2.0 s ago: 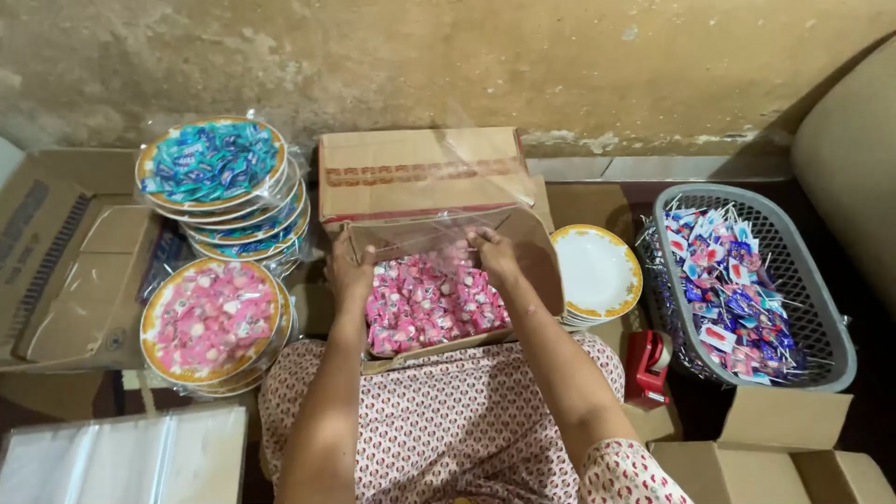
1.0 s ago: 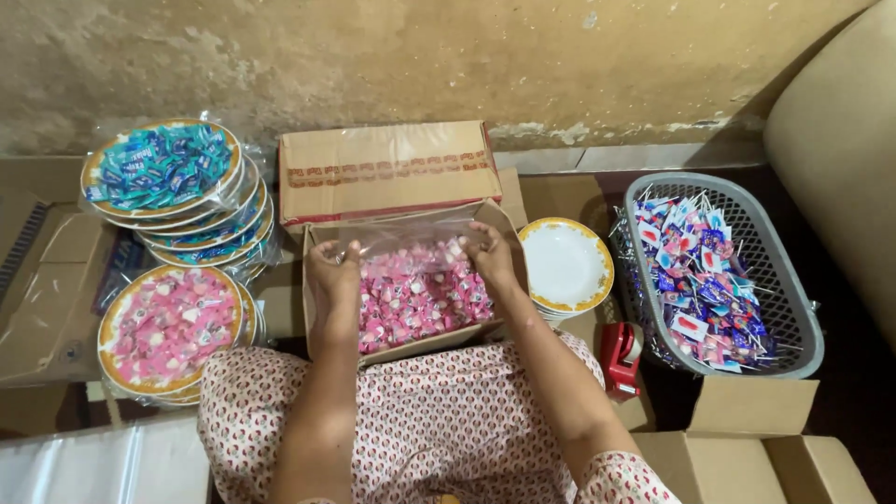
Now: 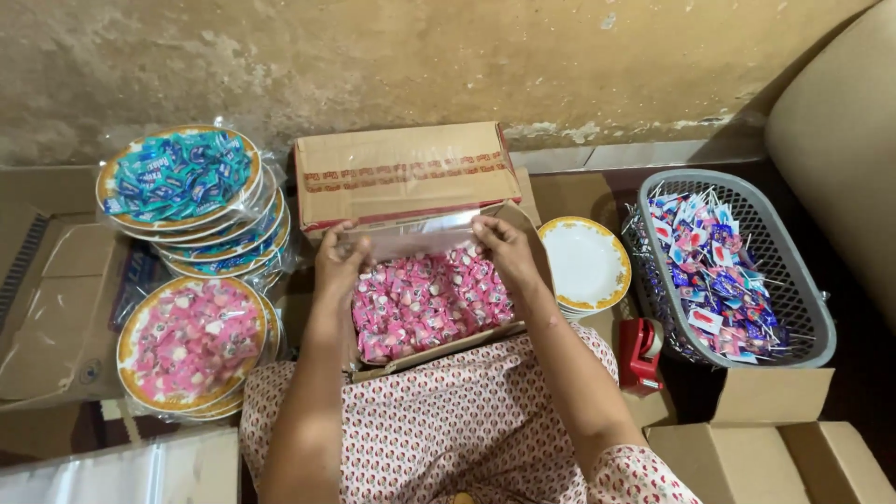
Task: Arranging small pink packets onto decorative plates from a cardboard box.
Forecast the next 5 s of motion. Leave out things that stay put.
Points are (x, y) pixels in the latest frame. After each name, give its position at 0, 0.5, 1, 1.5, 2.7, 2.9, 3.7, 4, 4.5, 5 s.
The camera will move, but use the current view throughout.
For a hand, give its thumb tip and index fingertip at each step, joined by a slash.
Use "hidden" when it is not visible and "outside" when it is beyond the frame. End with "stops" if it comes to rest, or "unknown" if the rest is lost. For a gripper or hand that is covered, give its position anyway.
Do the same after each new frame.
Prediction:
clear plastic bag: (416, 238) (417, 253) (415, 247) (408, 175) (404, 178) (404, 180) (406, 172) stops
white plate with yellow rim: (581, 263) (581, 263) (581, 263) (581, 263) (581, 263) (581, 263) (581, 263) (581, 263) (561, 250) (569, 251)
left hand: (367, 237)/(352, 219) (353, 258)/(348, 245) (369, 237)/(344, 229) (368, 160)/(347, 135) (368, 231)/(374, 224) (374, 230)/(372, 222) (391, 227)/(383, 198) (523, 216)/(524, 200) (544, 261)/(526, 244) (548, 264)/(530, 247)
right hand: (477, 227)/(476, 220) (479, 228)/(482, 220) (461, 226)/(466, 224) (469, 133)/(476, 132) (460, 216)/(463, 214) (461, 217)/(465, 213) (482, 218)/(480, 196) (563, 226)/(563, 210) (587, 276)/(615, 266) (599, 277)/(619, 271)

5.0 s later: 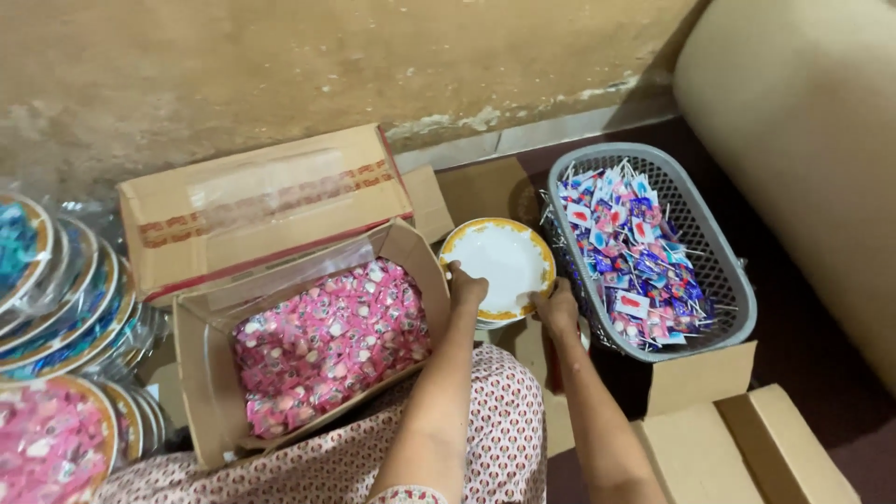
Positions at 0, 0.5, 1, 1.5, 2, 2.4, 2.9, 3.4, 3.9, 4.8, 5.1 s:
clear plastic bag: (273, 217) (273, 217) (292, 217) (289, 222) (284, 223) (282, 220) (282, 224) stops
white plate with yellow rim: (497, 269) (511, 226) (383, 284) (358, 340) (350, 354) (321, 369) (320, 360) (316, 355) (312, 376) (311, 381) (313, 372)
left hand: (479, 283)/(459, 266) (464, 254)/(452, 230) (279, 299)/(284, 285) (268, 278)/(257, 271) (277, 277)/(273, 272) (287, 286)/(280, 279) (280, 285)/(281, 276) (269, 289)/(277, 280) (269, 280)/(271, 269) (298, 289)/(285, 272) (297, 286)/(282, 273)
right hand: (532, 294)/(554, 281) (565, 250)/(596, 233) (462, 281)/(472, 259) (432, 306)/(433, 280) (421, 312)/(418, 283) (393, 312)/(393, 257) (394, 301)/(394, 248) (388, 297)/(383, 244) (379, 316)/(372, 258) (373, 319)/(366, 255) (373, 308)/(356, 258)

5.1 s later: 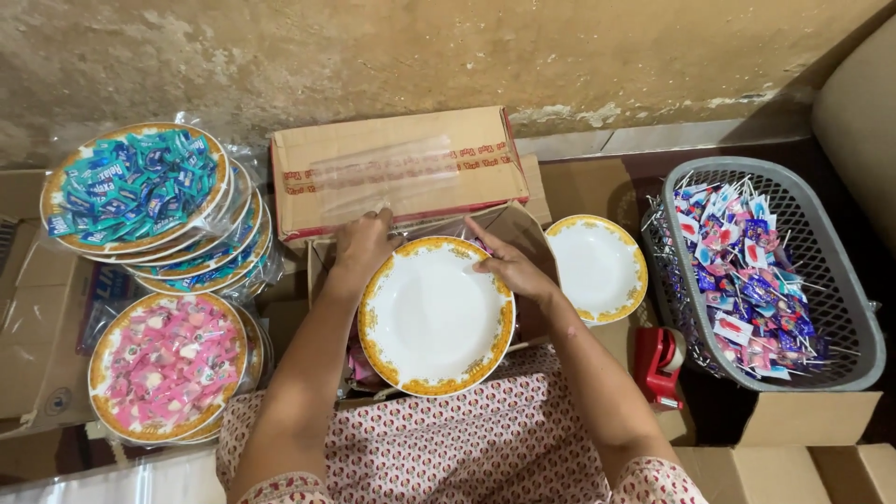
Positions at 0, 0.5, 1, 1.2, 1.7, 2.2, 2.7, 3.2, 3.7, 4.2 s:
left hand: (400, 241)/(387, 227) (381, 244)/(381, 234) (384, 246)/(383, 237) (389, 254)/(383, 238) (387, 236)/(388, 231) (394, 252)/(387, 241) stops
right hand: (480, 269)/(468, 221) (491, 262)/(473, 227) (480, 269)/(474, 215) (478, 267)/(470, 209) (478, 267)/(469, 211) (478, 270)/(468, 213) (478, 264)/(460, 226) (482, 264)/(467, 216) (474, 269)/(461, 216) (475, 272)/(453, 238)

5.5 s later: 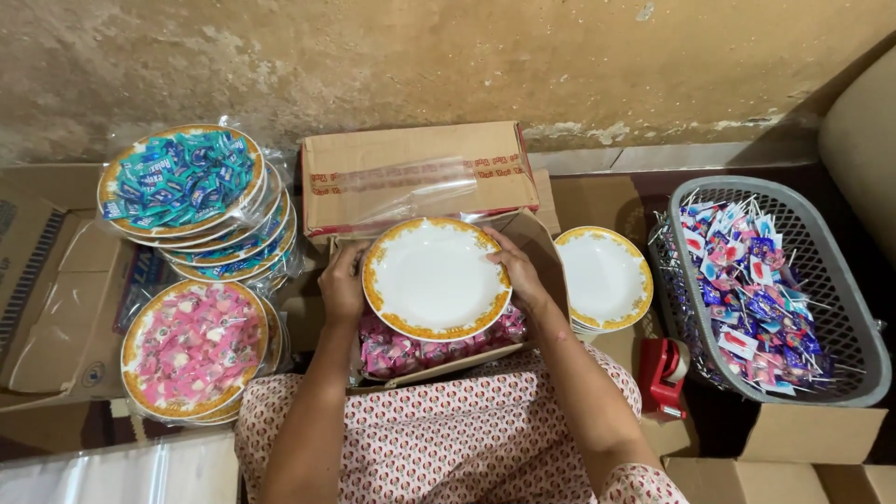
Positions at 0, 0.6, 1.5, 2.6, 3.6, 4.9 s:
clear plastic bag: (413, 204) (401, 202) (416, 215) (413, 181) stops
white plate with yellow rim: (437, 279) (427, 266) (433, 234) (422, 188) stops
left hand: (370, 252)/(368, 243) (357, 251)/(354, 233) (366, 240)/(362, 224) (370, 211)/(369, 195) (381, 289)/(382, 286) (377, 248)/(378, 246)
right hand: (494, 255)/(489, 229) (487, 242)/(487, 209) (488, 244)/(513, 215) (464, 207)/(482, 195) (478, 297)/(478, 291) (468, 259)/(469, 258)

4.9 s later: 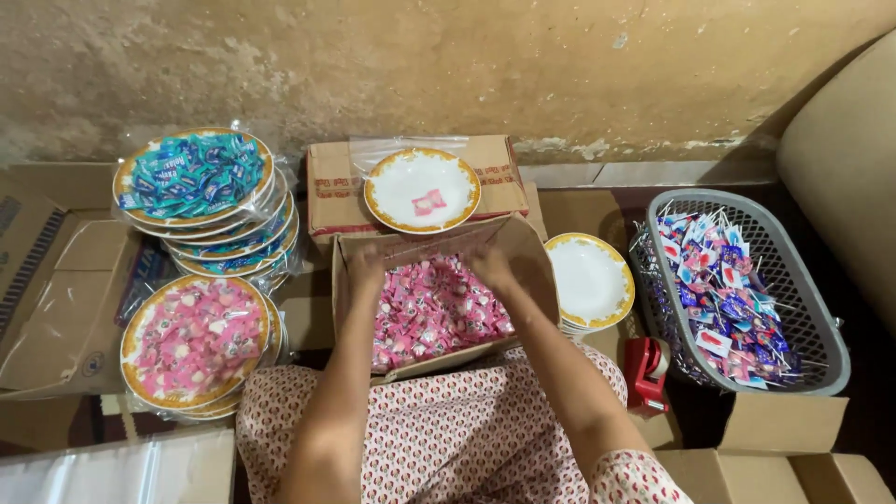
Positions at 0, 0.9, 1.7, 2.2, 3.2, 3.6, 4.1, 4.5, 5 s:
left hand: (374, 250)/(374, 249) (390, 322)/(400, 313) (386, 251)/(387, 256) (394, 335)/(402, 319) (385, 327)/(394, 316) (381, 282)/(382, 272) (380, 290)/(387, 278) (393, 335)/(402, 329) (380, 252)/(387, 239)
right hand: (461, 261)/(461, 260) (459, 317)/(454, 302) (463, 272)/(458, 262) (454, 325)/(449, 315) (464, 318)/(459, 314) (458, 281)/(455, 277) (459, 285)/(454, 275) (467, 334)/(451, 326) (463, 234)/(456, 228)

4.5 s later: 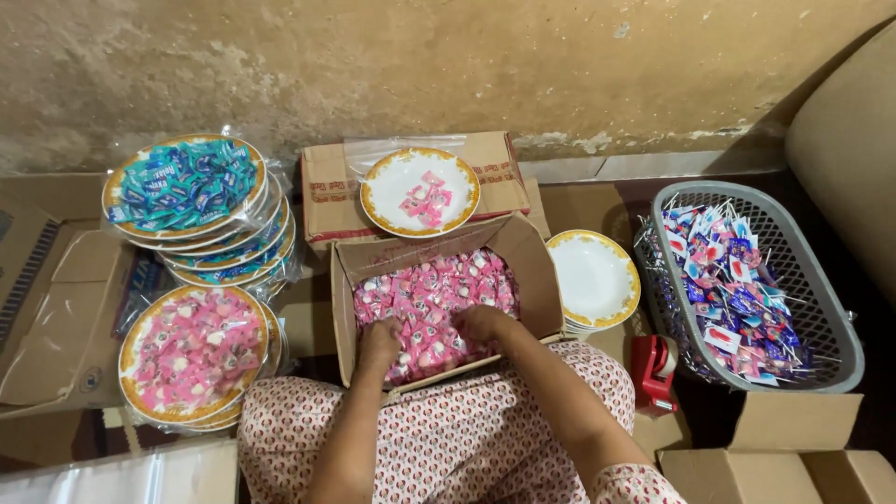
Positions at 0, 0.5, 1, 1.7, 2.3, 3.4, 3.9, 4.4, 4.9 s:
left hand: (395, 339)/(404, 333) (378, 258)/(385, 244) (400, 289)/(406, 273) (397, 313)/(407, 303) (408, 331)/(412, 314) (385, 277)/(382, 264) (396, 329)/(407, 322) (385, 284)/(373, 259) (389, 279)/(393, 270)
right hand: (470, 338)/(453, 330) (464, 237)/(456, 230) (407, 218)/(409, 214) (413, 227)/(407, 204) (459, 335)/(458, 315) (456, 279)/(455, 267) (459, 332)/(448, 323) (465, 283)/(456, 270) (421, 210)/(412, 196)

